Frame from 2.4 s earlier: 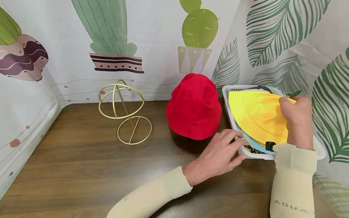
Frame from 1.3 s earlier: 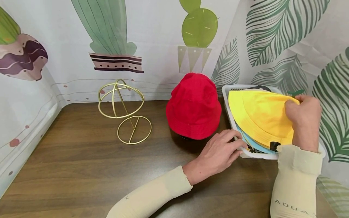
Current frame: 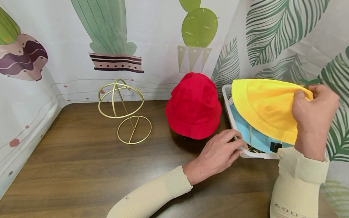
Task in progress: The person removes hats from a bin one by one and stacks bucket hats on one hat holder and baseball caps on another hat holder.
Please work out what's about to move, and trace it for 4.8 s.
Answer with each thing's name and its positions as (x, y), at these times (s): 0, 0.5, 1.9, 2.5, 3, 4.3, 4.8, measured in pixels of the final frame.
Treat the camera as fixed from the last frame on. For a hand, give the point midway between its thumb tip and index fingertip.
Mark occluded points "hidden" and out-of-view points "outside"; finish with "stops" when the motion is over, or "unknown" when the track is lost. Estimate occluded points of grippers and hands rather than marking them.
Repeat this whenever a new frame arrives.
yellow bucket hat: (269, 107) (276, 97) (268, 92) (259, 91) (248, 89) (241, 87) (240, 89)
left hand: (239, 149) (239, 149) (239, 149) (239, 149) (239, 148) (195, 127) (204, 110)
right hand: (298, 92) (310, 87) (307, 82) (299, 82) (289, 83) (284, 83) (284, 81)

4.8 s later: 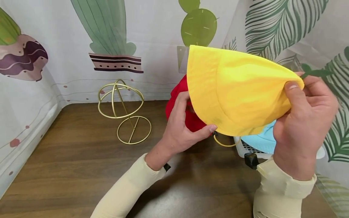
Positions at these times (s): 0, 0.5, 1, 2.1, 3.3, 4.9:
yellow bucket hat: (239, 89) (229, 90) (225, 86) (210, 85) (209, 94) hidden
left hand: (204, 110) (206, 116) (203, 115) (195, 123) (193, 133) unknown
right hand: (283, 81) (270, 80) (260, 79) (202, 129) (200, 128) unknown

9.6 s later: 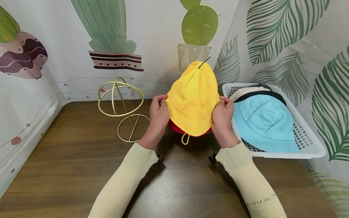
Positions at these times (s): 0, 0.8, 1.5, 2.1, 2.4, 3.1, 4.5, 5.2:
left hand: (162, 99) (164, 103) (164, 103) (166, 95) (168, 93) (194, 107) (236, 142) (238, 148)
right hand: (217, 99) (214, 101) (212, 101) (223, 91) (240, 86) (269, 79) (278, 92) (272, 99)

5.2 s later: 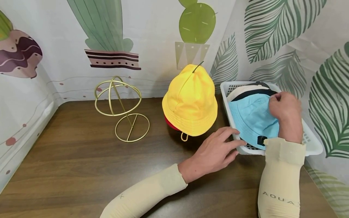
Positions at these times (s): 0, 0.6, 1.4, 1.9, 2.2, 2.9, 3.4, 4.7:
light blue bucket hat: (258, 119) (258, 118) (257, 117) (258, 108) (258, 105) (256, 100) hidden (260, 102)
left hand: (236, 147) (236, 146) (237, 146) (238, 145) (238, 145) (237, 145) (235, 145) (222, 131)
right hand: (270, 97) (260, 96) (263, 93) (270, 87) (273, 84) (280, 78) (295, 75) (300, 79)

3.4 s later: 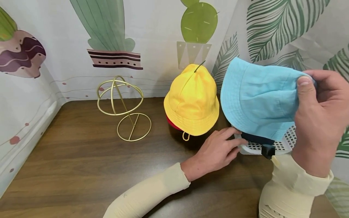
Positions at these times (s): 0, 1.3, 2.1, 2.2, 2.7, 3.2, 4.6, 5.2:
light blue bucket hat: (263, 98) (254, 99) (239, 95) (233, 91) (209, 75) (210, 75) (198, 87) (205, 82)
left hand: (237, 144) (224, 131) (208, 120) (205, 118) (189, 116) (204, 127) (189, 120) (177, 109)
right hand: (298, 74) (303, 78) (285, 75) (290, 78) (213, 126) (205, 128) (202, 115) (219, 109)

